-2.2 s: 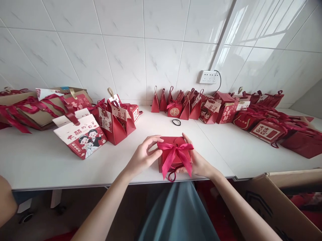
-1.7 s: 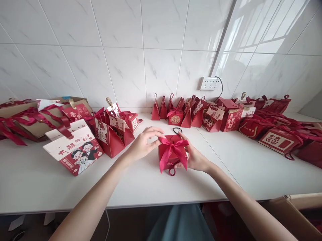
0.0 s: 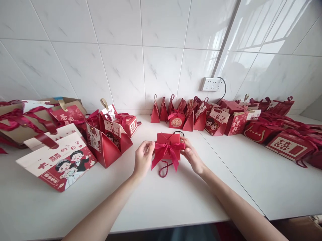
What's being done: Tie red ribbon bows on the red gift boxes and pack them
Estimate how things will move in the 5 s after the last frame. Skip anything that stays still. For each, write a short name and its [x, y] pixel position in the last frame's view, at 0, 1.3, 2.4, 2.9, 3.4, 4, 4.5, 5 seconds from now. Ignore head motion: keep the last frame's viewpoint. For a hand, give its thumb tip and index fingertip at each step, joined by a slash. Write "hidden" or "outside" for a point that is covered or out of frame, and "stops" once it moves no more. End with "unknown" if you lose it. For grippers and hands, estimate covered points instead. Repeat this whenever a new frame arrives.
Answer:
red gift box with gold round emblem, ribbon bow and cord handles: [168, 148] [169, 149] [166, 147] [169, 146] [169, 146] [169, 147] [169, 144] [193, 138]
left hand: [154, 142]/[153, 149] [156, 143]/[156, 148] [165, 153]/[162, 157] [167, 164]/[174, 168] [167, 163]/[175, 169] [168, 164]/[175, 170] [156, 148]/[156, 152] [159, 151]/[157, 153]
right hand: [185, 145]/[173, 142] [181, 146]/[184, 154] [170, 161]/[180, 133] [170, 165]/[190, 135] [170, 166]/[190, 135] [170, 167]/[189, 136] [170, 164]/[185, 133] [209, 137]/[189, 139]

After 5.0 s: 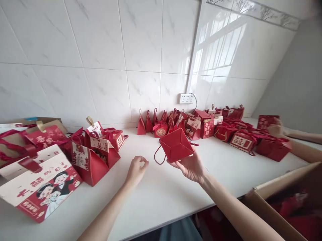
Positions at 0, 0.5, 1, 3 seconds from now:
red gift box with gold round emblem, ribbon bow and cord handles: [176, 145] [194, 148] [252, 168] outside
left hand: [149, 161]/[147, 163] [154, 168]/[153, 168] [197, 161]/[194, 163] [270, 205]/[276, 204]
right hand: [188, 143]/[174, 147] [209, 147]/[187, 158] [287, 177]/[244, 168] outside

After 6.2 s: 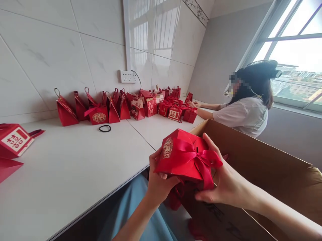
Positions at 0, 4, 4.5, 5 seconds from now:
left hand: [181, 175]/[164, 148] [186, 179]/[189, 161] [156, 166]/[161, 160] [86, 157]/[76, 149]

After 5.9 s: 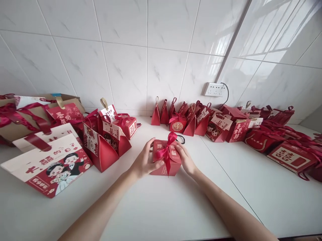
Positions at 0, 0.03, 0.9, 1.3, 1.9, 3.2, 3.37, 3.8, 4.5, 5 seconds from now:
red gift box with double-happiness label and ribbon: [166, 159] [166, 159] [174, 160] [167, 165] stops
left hand: [164, 161]/[156, 139] [164, 162]/[156, 139] [161, 158]/[162, 148] [153, 147]/[148, 169] [152, 155]/[146, 162] [138, 147]/[132, 154] [137, 146]/[130, 153] [130, 145]/[122, 152] [123, 143]/[116, 150] [118, 142]/[112, 149]
right hand: [176, 144]/[170, 143] [176, 145]/[171, 142] [184, 143]/[184, 151] [179, 144]/[179, 151] [183, 147]/[189, 153] [198, 141]/[203, 150] [198, 141]/[203, 149] [201, 141]/[205, 150] [206, 142]/[210, 149] [211, 141]/[215, 149]

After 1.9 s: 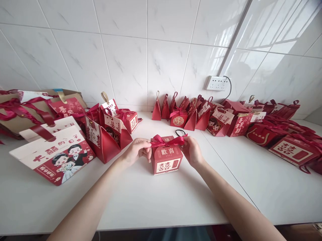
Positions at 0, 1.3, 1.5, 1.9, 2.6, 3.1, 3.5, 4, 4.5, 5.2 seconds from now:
red gift box with double-happiness label and ribbon: [167, 157] [166, 157] [166, 157] [166, 157] [167, 157] [166, 157] [167, 157] [166, 157] [168, 150] [180, 153]
left hand: [152, 146]/[147, 152] [139, 138]/[133, 145] [137, 137]/[130, 144] [131, 136]/[123, 143] [123, 134]/[117, 141] [119, 133]/[113, 141] [118, 132]/[113, 140] [135, 109]/[130, 122] [170, 88]/[174, 78] [193, 104]/[194, 82]
right hand: [183, 139]/[188, 145] [197, 134]/[202, 142] [198, 134]/[203, 142] [201, 134]/[205, 142] [205, 135]/[210, 141] [210, 133]/[214, 141] [208, 132]/[210, 138] [193, 111]/[189, 117] [186, 84]/[184, 94] [206, 75]/[200, 85]

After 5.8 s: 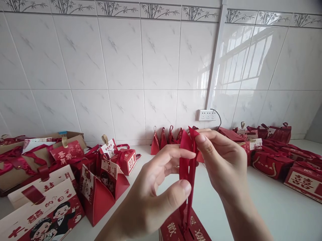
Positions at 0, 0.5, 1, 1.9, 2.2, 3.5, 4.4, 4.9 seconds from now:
red gift box with double-happiness label and ribbon: [184, 229] [188, 229] [195, 236] [191, 224] [190, 225] [189, 229] [173, 219] [172, 221]
left hand: [190, 183]/[195, 155] [190, 180]/[194, 153] [199, 184]/[192, 162] [186, 207]/[183, 214] [187, 208]/[184, 217] [165, 185]/[163, 191] [156, 204]/[154, 214] [156, 192]/[151, 212]
right hand: [197, 135]/[192, 141] [194, 141]/[191, 145] [197, 136]/[199, 146] [197, 134]/[197, 144] [193, 136]/[193, 144] unknown

